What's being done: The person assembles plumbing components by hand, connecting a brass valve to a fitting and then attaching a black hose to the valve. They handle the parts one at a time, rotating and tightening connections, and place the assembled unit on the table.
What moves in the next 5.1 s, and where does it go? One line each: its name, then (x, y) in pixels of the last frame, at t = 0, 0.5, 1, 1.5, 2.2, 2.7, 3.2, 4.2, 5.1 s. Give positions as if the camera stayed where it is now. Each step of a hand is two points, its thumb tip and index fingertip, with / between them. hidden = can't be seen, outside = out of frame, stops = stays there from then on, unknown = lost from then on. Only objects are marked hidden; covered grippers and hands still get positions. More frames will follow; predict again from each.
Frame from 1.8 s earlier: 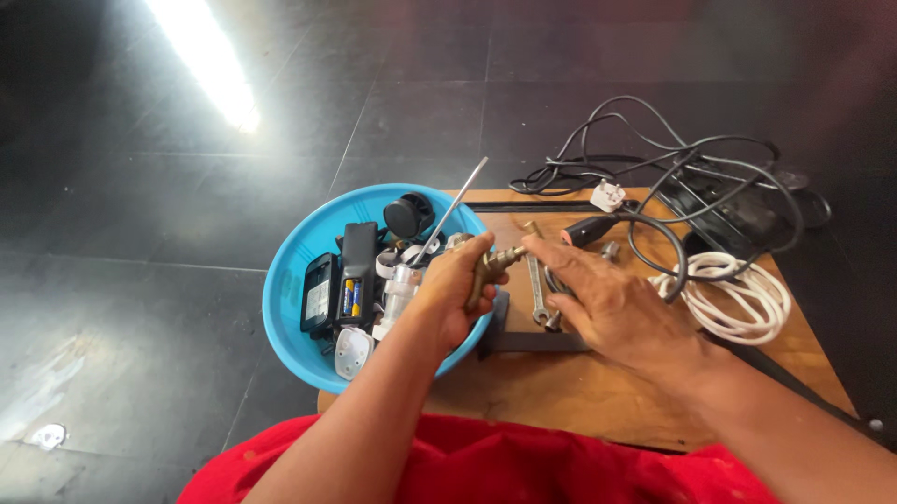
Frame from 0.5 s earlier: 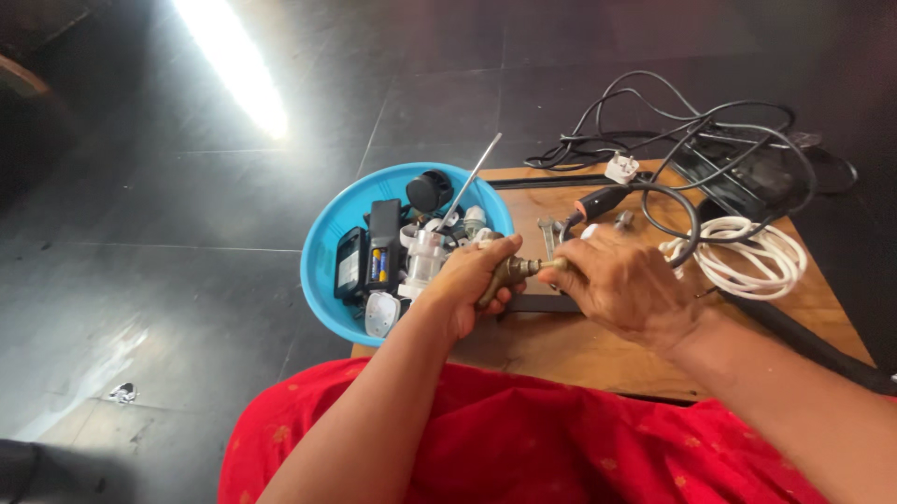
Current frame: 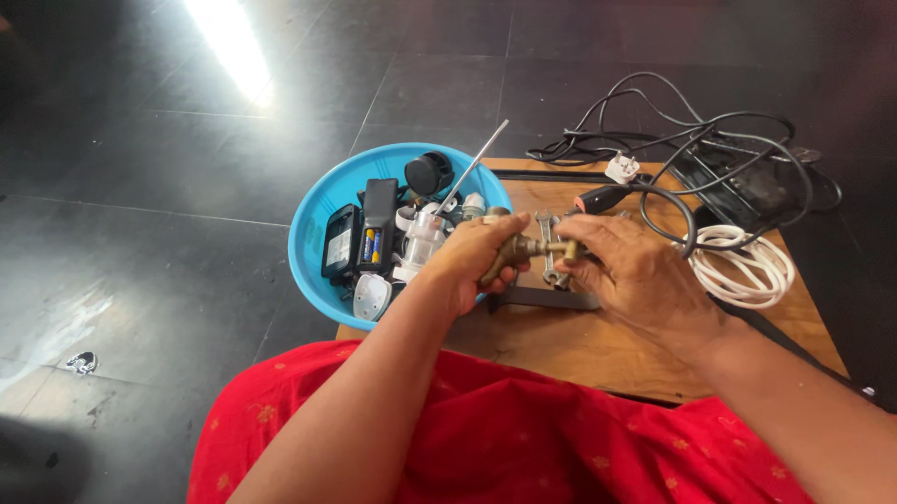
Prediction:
brass tap valve with T-handle: (519, 248) (525, 238) (526, 239) (525, 236) (538, 241) (534, 239) (531, 229) (535, 238) (535, 239)
left hand: (523, 212)/(522, 233) (528, 200)/(518, 214) (526, 200)/(522, 219) (528, 200)/(528, 220) (540, 204)/(536, 217) (536, 201)/(530, 214) (533, 192)/(529, 211) (536, 200)/(531, 213) (537, 203)/(535, 218)
right hand: (558, 271)/(573, 231) (586, 236)/(580, 215) (577, 264)/(578, 230) (581, 253)/(587, 227) (600, 217)/(590, 242) (609, 217)/(592, 249) (596, 246)/(596, 219) (594, 244)/(595, 225) (597, 239)/(596, 235)

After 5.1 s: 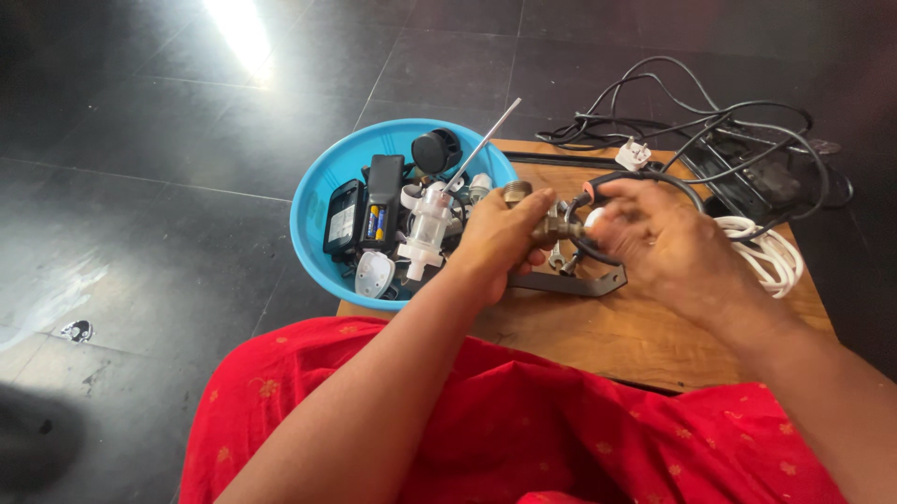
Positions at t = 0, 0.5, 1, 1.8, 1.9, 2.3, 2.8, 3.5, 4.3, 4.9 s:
brass tap valve with T-handle: (547, 225) (537, 225) (544, 234) (550, 238) (543, 228) (559, 240) (547, 229) (553, 236) (546, 229) (545, 226)
right hand: (612, 226)/(609, 223) (585, 254)/(596, 205) (574, 265)/(584, 201) (594, 231)/(586, 216) (577, 268)/(582, 215) (619, 205)/(585, 233) (590, 228)/(583, 245) (611, 236)/(595, 240) (597, 247)/(602, 210) (596, 241)/(596, 224)

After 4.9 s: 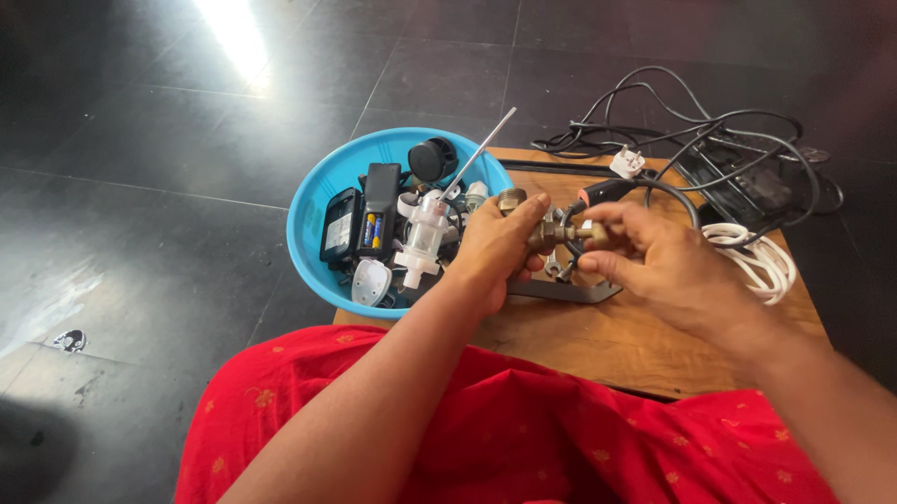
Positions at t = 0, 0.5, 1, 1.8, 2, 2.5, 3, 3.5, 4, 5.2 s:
left hand: (546, 197)/(544, 212) (542, 200)/(541, 219) (547, 200)/(542, 217) (553, 211)/(549, 229) (546, 213)/(547, 236) (544, 206)/(543, 230) (546, 209)/(547, 230) (548, 210)/(545, 230) (547, 213)/(548, 235) (551, 201)/(544, 217)
right hand: (593, 249)/(593, 232) (582, 259)/(594, 202) (597, 237)/(599, 249) (581, 258)/(593, 213) (574, 281)/(578, 216) (583, 246)/(593, 231) (577, 274)/(580, 212) (586, 252)/(591, 216) (589, 250)/(582, 230) (619, 216)/(599, 233)

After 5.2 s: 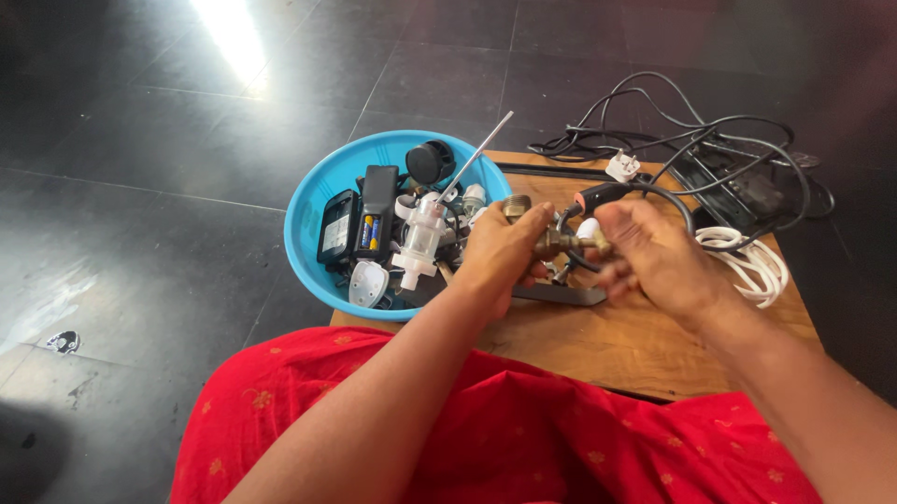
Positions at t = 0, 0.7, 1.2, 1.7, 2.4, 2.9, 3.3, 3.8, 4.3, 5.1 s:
left hand: (549, 203)/(542, 219) (555, 214)/(545, 229) (546, 212)/(546, 231) (545, 210)/(544, 230) (548, 217)/(549, 236) (543, 215)/(545, 234) (541, 212)/(543, 233) (544, 214)/(545, 236) (554, 224)/(555, 243) (550, 213)/(546, 229)
right hand: (616, 219)/(596, 236) (607, 227)/(592, 254) (585, 243)/(593, 257) (597, 238)/(587, 260) (593, 234)/(590, 261) (580, 253)/(590, 228) (578, 252)/(586, 215) (578, 252)/(592, 256) (596, 238)/(585, 239) (589, 238)/(581, 226)

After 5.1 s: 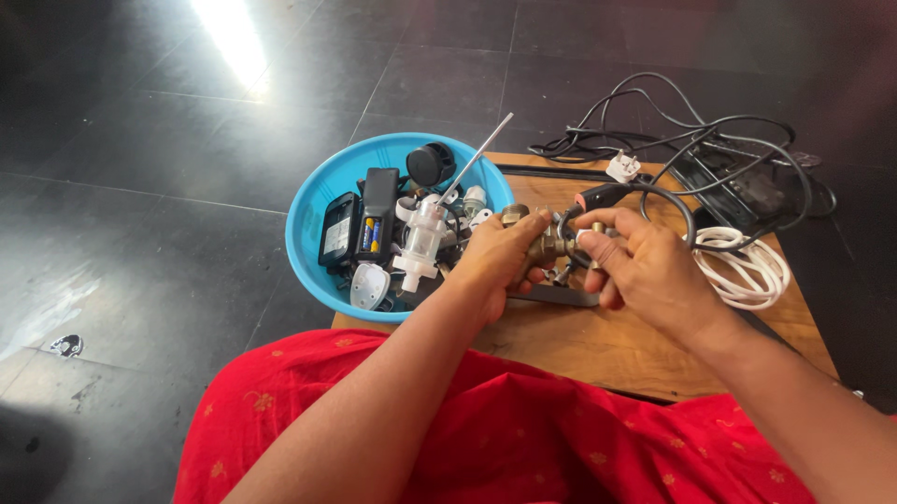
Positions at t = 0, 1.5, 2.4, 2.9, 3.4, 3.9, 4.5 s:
left hand: (546, 213)/(543, 228) (550, 219)/(548, 238) (548, 219)/(550, 235) (551, 216)/(548, 229) (560, 212)/(563, 234) (557, 203)/(568, 225) (557, 211)/(561, 236)
right hand: (585, 236)/(577, 225) (581, 246)/(572, 232) (579, 244)/(572, 233) (586, 240)/(575, 233) (601, 228)/(579, 230) (605, 222)/(581, 223) (594, 233)/(577, 231)

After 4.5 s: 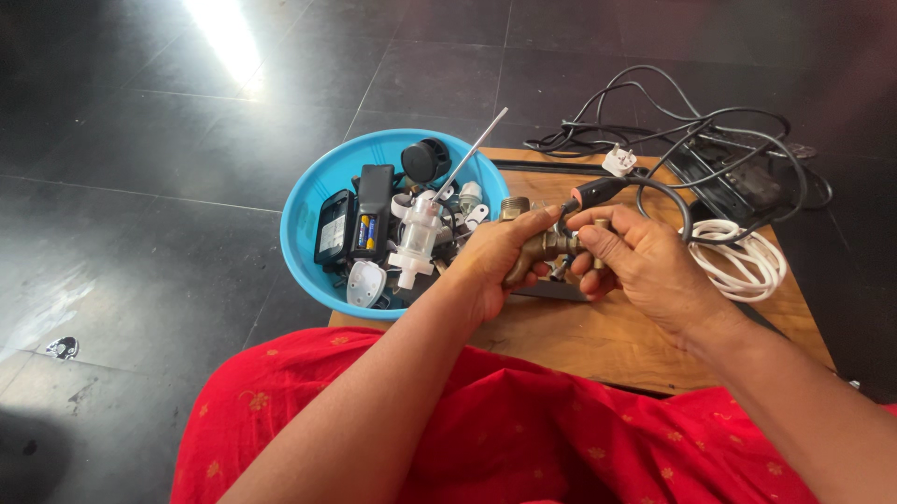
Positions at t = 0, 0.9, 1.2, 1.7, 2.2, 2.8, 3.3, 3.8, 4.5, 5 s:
brass tap valve with T-handle: (541, 244) (538, 238) (536, 239) (523, 224) (531, 231) (539, 239) (534, 240) (447, 161) (372, 198) (372, 198)
dark metal socket tool: hidden hidden hidden hidden hidden hidden (558, 271) (558, 271) (562, 253) (565, 243)
left hand: (552, 208)/(556, 232) (542, 204)/(540, 227) (540, 211)/(535, 231) (524, 195)/(524, 217) (540, 193)/(539, 214) (546, 199)/(543, 221) (544, 204)/(541, 224) (453, 130)/(447, 147) (442, 149)/(439, 133) (473, 162)/(480, 150)
right hand: (589, 229)/(573, 227) (588, 228)/(581, 207) (578, 242)/(583, 253) (587, 224)/(580, 227) (580, 237)/(594, 220) (585, 227)/(592, 240) (580, 254)/(593, 231) (608, 220)/(603, 254) (567, 281)/(554, 269) (572, 303)/(565, 294)

